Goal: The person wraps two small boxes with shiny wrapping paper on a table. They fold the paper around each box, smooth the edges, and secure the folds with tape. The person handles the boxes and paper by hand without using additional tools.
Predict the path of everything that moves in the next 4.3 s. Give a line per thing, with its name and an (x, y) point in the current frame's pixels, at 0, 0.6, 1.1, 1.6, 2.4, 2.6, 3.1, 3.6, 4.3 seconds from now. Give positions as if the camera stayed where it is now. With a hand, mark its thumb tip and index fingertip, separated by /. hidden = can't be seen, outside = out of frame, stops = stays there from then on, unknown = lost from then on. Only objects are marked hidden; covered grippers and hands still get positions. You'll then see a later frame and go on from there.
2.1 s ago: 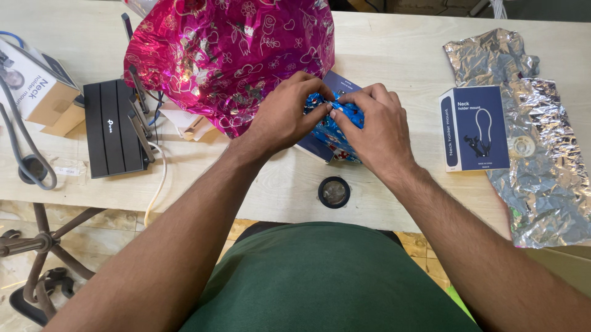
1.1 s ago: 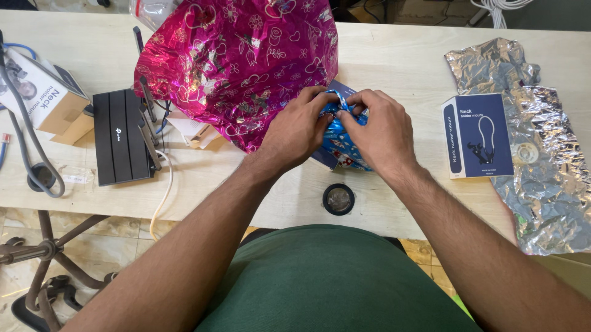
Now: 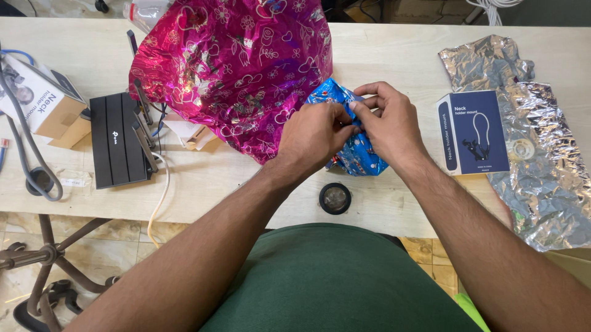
small box wrapped in shiny blue paper: (344, 129) (330, 117) (331, 118) (324, 115) (322, 117) stops
left hand: (354, 131)/(347, 128) (338, 119)/(332, 116) (341, 114)/(324, 114) (331, 110)/(323, 107) (332, 114)/(321, 115) (330, 115)/(319, 116) (325, 110)/(316, 110) (318, 117)/(310, 103) (334, 125)/(313, 105)
right hand: (353, 106)/(356, 97) (344, 148)/(348, 93) (343, 141)/(346, 114) (348, 141)/(352, 124) (341, 149)/(346, 108) (339, 157)/(345, 111) (341, 138)/(342, 111) (358, 121)/(349, 111) (345, 131)/(351, 115)

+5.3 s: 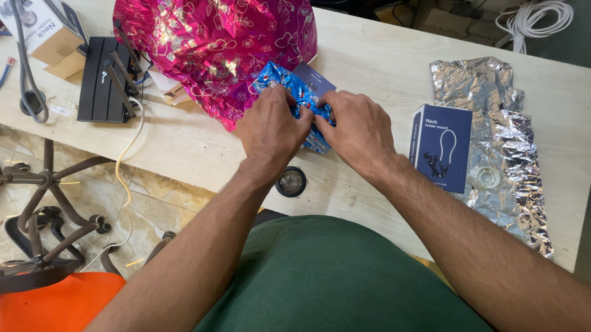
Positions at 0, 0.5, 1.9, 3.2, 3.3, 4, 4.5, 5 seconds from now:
left hand: (306, 109)/(289, 106) (302, 107)/(290, 105) (297, 112)/(285, 113) (293, 114)/(289, 112) (292, 116)/(288, 115) (292, 121)/(288, 114) (289, 124)/(288, 118) (290, 118)/(281, 116)
right hand: (317, 119)/(324, 109) (314, 126)/(311, 102) (307, 142)/(313, 107) (309, 147)/(312, 114) (308, 143)/(312, 112) (312, 146)/(309, 111) stops

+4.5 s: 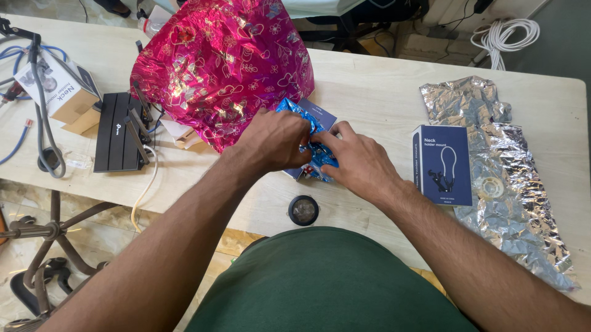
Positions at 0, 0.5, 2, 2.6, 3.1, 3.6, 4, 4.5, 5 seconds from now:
small box wrapped in shiny blue paper: (307, 139) (307, 138) (308, 141) (311, 144) (311, 145) (310, 145) (311, 144) (317, 146) (319, 147)
left hand: (299, 152)/(297, 146) (299, 146)/(291, 145) (299, 140)/(295, 138) (309, 141)/(310, 136) (309, 134)/(308, 135) (309, 124)/(314, 130) (312, 126)/(317, 129) (310, 145)/(316, 124) (321, 148)/(307, 119)
right hand: (323, 172)/(319, 141) (322, 170)/(318, 139) (319, 173)/(318, 139) (313, 154)/(324, 142) (311, 152)/(321, 147) (313, 150)/(319, 148) (316, 147)/(323, 147) (324, 138)/(326, 131) (336, 129)/(350, 112)

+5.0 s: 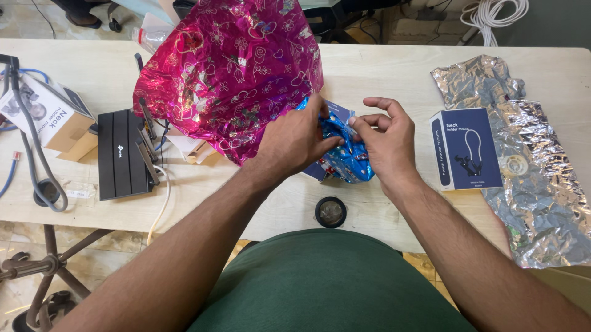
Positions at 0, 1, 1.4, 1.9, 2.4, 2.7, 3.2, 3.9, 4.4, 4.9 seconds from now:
small box wrapped in shiny blue paper: (336, 141) (333, 139) (329, 138) (327, 137) (318, 130) (318, 130) (317, 128) stops
left hand: (339, 142)/(321, 114) (339, 142)/(326, 127) (341, 143)/(338, 135) (339, 139)/(330, 131) (339, 150)/(327, 138) (340, 154)/(329, 150) (338, 148)/(332, 143) (332, 146)/(324, 148) (327, 132)/(322, 138) (336, 148)/(331, 145)
right hand: (353, 122)/(365, 103) (351, 129)/(359, 104) (345, 140)/(351, 107) (350, 147)/(348, 121) (338, 136)/(344, 112) (345, 144)/(344, 121) (346, 147)/(345, 125) (337, 154)/(341, 121) (332, 160)/(341, 113) (335, 165)/(344, 118)

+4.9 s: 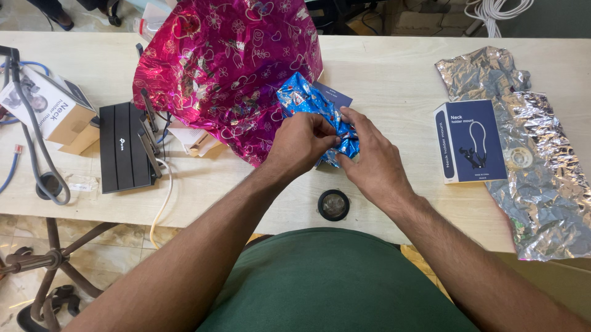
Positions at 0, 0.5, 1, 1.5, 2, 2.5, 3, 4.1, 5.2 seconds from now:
left hand: (338, 142)/(332, 138) (338, 139)/(330, 141) (338, 145)/(327, 144) (335, 140)/(330, 137) (332, 145)/(327, 144) (329, 144)/(329, 140) (330, 146)/(320, 149) (342, 136)/(334, 137) (343, 120)/(341, 116)
right hand: (336, 159)/(346, 111) (336, 159)/(346, 112) (337, 159)/(344, 113) (336, 159)/(345, 113) (336, 162)/(346, 118) (336, 161)/(345, 117) (335, 163)/(345, 117) (336, 153)/(348, 115) (354, 140)/(356, 112)

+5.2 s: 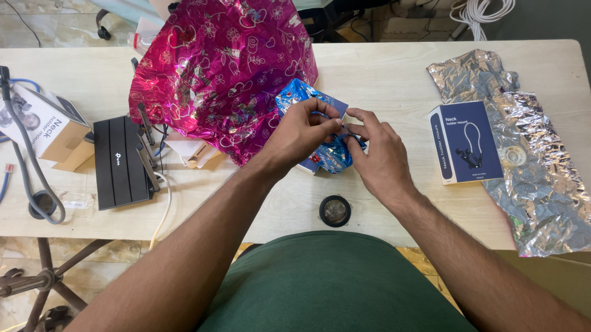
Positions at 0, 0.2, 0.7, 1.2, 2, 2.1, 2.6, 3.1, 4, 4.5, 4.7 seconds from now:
left hand: (339, 122)/(336, 119) (340, 125)/(339, 120) (346, 143)/(340, 130) (345, 138)/(334, 119) (343, 140)/(331, 108) (343, 140)/(332, 107) (343, 141)/(332, 107) (342, 140)/(330, 102) (341, 140)/(329, 93) (340, 138)/(326, 93) (338, 138)/(322, 90)
right hand: (350, 142)/(350, 114) (352, 135)/(355, 111) (354, 129)/(362, 106) (351, 128)/(363, 106) (354, 126)/(367, 110) (350, 128)/(366, 110) (352, 126)/(367, 108) (355, 125)/(367, 103) (359, 117)/(375, 93) (342, 131)/(364, 107) (343, 144)/(358, 120)

